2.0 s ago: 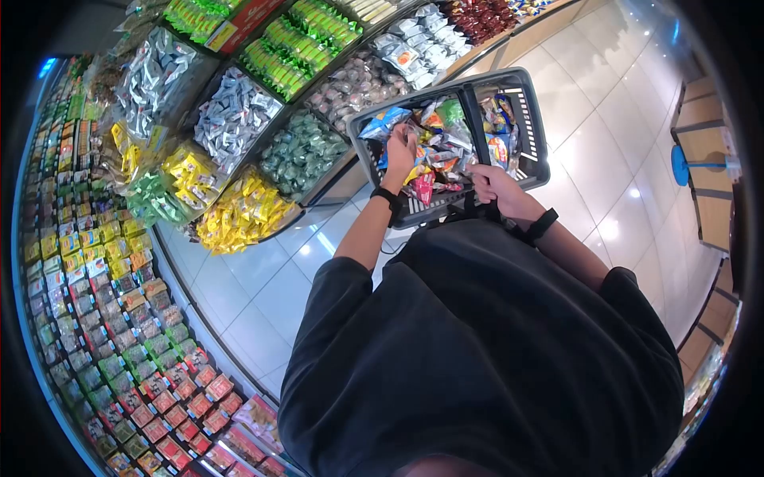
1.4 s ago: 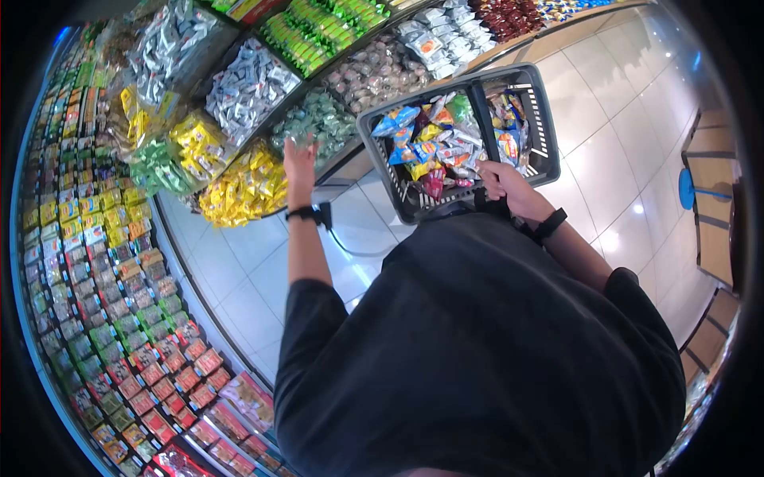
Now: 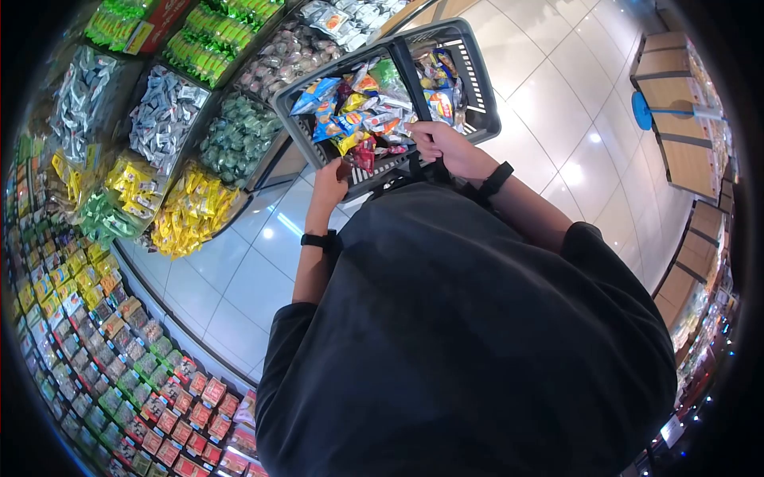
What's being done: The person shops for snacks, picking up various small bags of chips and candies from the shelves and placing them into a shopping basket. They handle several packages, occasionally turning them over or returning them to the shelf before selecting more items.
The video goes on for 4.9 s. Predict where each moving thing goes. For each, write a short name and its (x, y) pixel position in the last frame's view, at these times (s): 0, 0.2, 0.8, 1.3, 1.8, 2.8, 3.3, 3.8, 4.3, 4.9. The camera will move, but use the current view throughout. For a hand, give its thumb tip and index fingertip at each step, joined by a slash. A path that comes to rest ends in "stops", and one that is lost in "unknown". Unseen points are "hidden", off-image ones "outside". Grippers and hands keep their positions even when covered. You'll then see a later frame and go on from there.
gray shopping basket: (387, 110) (387, 108) (392, 97) (388, 94) (383, 64) (409, 66) (408, 62) (402, 64) (384, 75) (291, 116)
pale yellow cake in clear wrapper: hidden hidden hidden hidden hidden (445, 26) (442, 40) outside outside outside
left hand: (346, 176)/(347, 170) (346, 174)/(347, 168) (418, 92)/(437, 112) (363, 53)/(361, 86) (330, 45)/(347, 79) (347, 93)/(380, 112) (351, 98)/(382, 112) (354, 98)/(387, 113) (312, 125)/(345, 134) (229, 173)/(244, 159)
right hand: (409, 125)/(434, 140) (408, 129)/(433, 140) (401, 135)/(414, 145) (553, 149)/(551, 151) (427, 109)/(432, 93) (460, 24)/(442, 23) (479, 59)/(426, 39) outside outside outside

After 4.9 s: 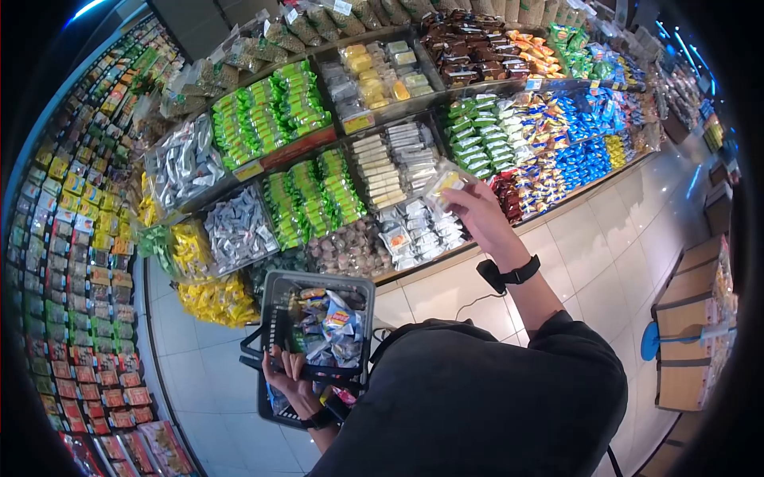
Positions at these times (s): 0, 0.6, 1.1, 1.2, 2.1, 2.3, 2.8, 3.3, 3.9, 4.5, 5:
gray shopping basket: (315, 343) (314, 335) (322, 330) (322, 331) (321, 323) (318, 322) (303, 343) (304, 344) (302, 353) (363, 342) (393, 339)
pale yellow cake in clear wrapper: (445, 185) (430, 71) (406, 60) (402, 59) (399, 61) (398, 61) hidden hidden hidden hidden hidden
long white snack packet with red mark: hidden hidden hidden hidden hidden hidden hidden hidden (355, 307) (401, 304) (392, 342)
left hand: (262, 353)/(274, 354) (264, 349)/(276, 347) (277, 352)/(289, 353) (278, 351)/(290, 351) (281, 345)/(292, 340) (280, 343)/(291, 339) (281, 344)/(294, 353) (280, 345)/(292, 354) (282, 351)/(293, 362) (330, 352)/(338, 362) (389, 352)/(378, 348)
right hand: (449, 190)/(446, 177) (430, 76)/(439, 66) (405, 60)/(409, 53) (407, 60)/(409, 51) (407, 60)/(403, 57) (406, 59)/(403, 60) (415, 59)/(403, 53) (331, 248)/(332, 246) (357, 306)/(363, 306) (410, 300)/(414, 299) (395, 329)/(400, 322)

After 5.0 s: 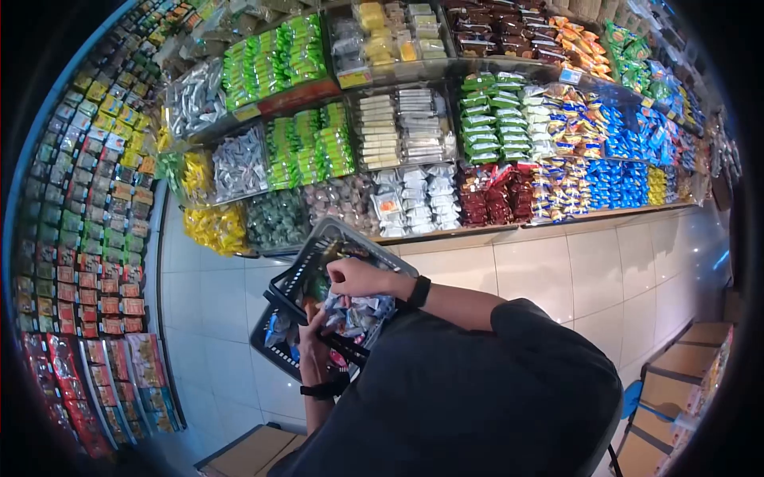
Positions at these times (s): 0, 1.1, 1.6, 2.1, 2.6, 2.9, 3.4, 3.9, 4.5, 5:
gray shopping basket: (332, 301) (322, 305) (276, 319) (183, 317) (147, 283) (135, 266) (135, 271) stops
long white snack packet with red mark: (328, 303) (327, 281) (271, 277) (192, 215) (171, 94) hidden hidden hidden hidden hidden
left hand: (322, 312)/(317, 304) (294, 308)/(304, 322) (249, 326)/(259, 340) (167, 313)/(174, 324) (129, 287)/(135, 291) (125, 271)/(130, 278) stops
right hand: (333, 290)/(340, 286) (329, 285)/(323, 273) (276, 263)/(269, 265) (190, 207)/(196, 200) (168, 100)/(168, 90) (167, 101)/(159, 93) (179, 151)/(169, 136) (177, 127)/(179, 124) (174, 245)/(174, 240) (178, 239)/(179, 238)

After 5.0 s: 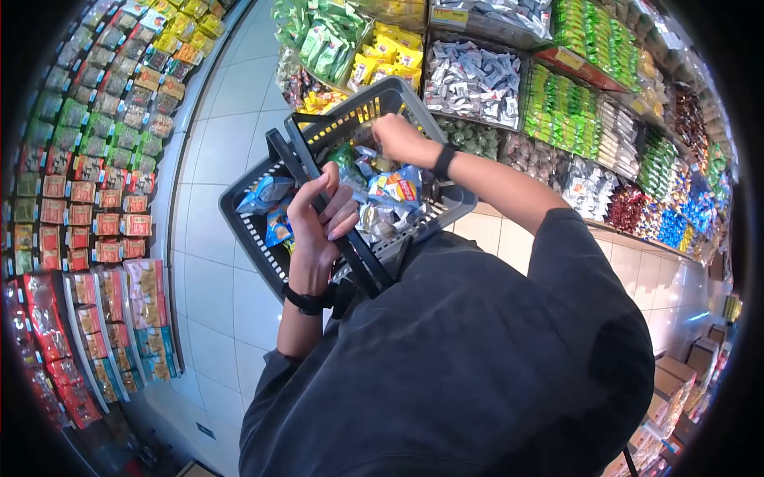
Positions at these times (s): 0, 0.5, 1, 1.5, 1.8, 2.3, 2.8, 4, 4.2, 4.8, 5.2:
gray shopping basket: (349, 188) (349, 177) (341, 172) (341, 169) (330, 176) (334, 183) (341, 180) (337, 186) (337, 191) (337, 197) (334, 198)
small white candy packet: hidden outside (498, 4) (469, 57) hidden hidden hidden hidden hidden hidden hidden
left hand: (324, 171)/(325, 193) (324, 160)/(326, 183) (304, 162)/(309, 181) (302, 163)/(306, 182) (303, 165)/(307, 185) (310, 170)/(311, 190) (312, 166)/(313, 186) (307, 170)/(310, 191) (307, 172)/(310, 192) stops
right hand: (382, 141)/(383, 139) outside (508, 6)/(506, 0) (464, 63)/(468, 60) (396, 124)/(392, 119) (349, 167)/(346, 160) (358, 156)/(353, 147) (398, 106)/(396, 114) (439, 84)/(433, 89) (367, 170)/(368, 168) (376, 145)/(380, 145)

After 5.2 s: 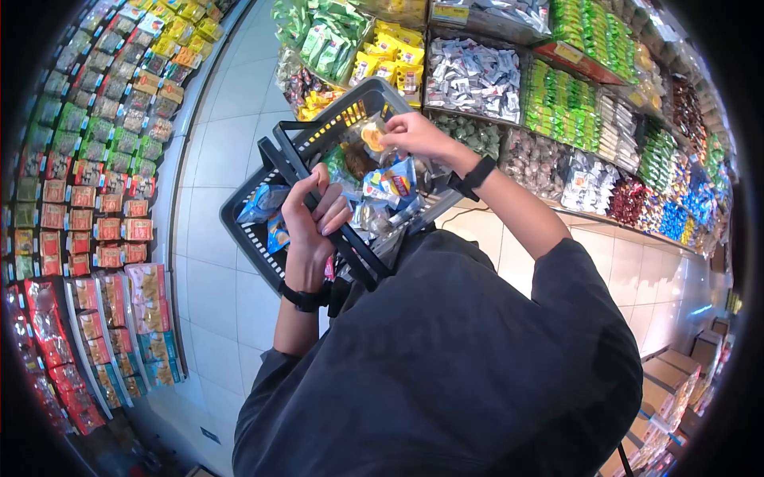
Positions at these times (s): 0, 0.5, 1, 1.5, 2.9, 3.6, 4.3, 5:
gray shopping basket: (341, 191) (378, 226) (468, 233) (533, 222) (540, 224) (532, 228) stops
golden round cake in clear wrapper: (374, 137) (486, 160) (655, 173) (667, 80) (648, 57) (659, 65) (651, 63) (651, 77)
left hand: (315, 170)/(318, 192) (338, 197)/(335, 218) (435, 209)/(434, 224) (495, 231)/(501, 242) (513, 235)/(520, 242) (500, 240)/(508, 250) stops
right hand: (380, 140)/(383, 140) (503, 167)/(487, 158) (657, 181)/(653, 170) (664, 87)/(666, 79) (646, 63)/(649, 56) (656, 68)/(662, 57) (653, 66)/(656, 60) (651, 94)/(649, 83)

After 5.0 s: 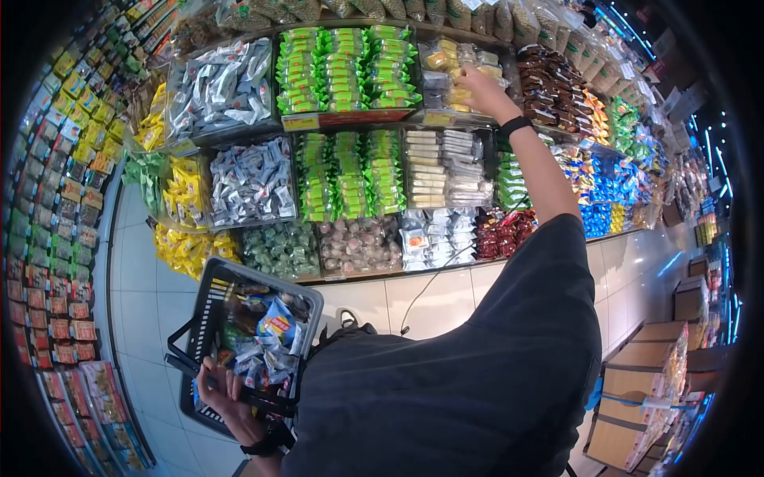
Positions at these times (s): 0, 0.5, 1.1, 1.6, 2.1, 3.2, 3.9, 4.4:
gray shopping basket: (251, 348) (251, 352) (252, 352) (252, 355) (253, 353) (261, 350) (443, 308) (501, 270)
golden round cake in clear wrapper: (460, 75) (472, 85) (470, 78) (484, 72) (487, 77) (485, 75) (485, 75) (478, 76)
left hand: (199, 365)/(210, 373) (199, 366)/(210, 375) (201, 369)/(211, 377) (201, 370)/(211, 379) (201, 370)/(212, 378) (207, 356)/(217, 369) (418, 304)/(419, 321) (506, 251)/(497, 267)
right hand: (466, 99)/(460, 85) (468, 92)/(468, 88) (465, 82)/(465, 70) (481, 84)/(480, 72) (488, 86)/(498, 81) (479, 95)/(471, 85) (457, 95)/(456, 89) (479, 80)/(490, 82)

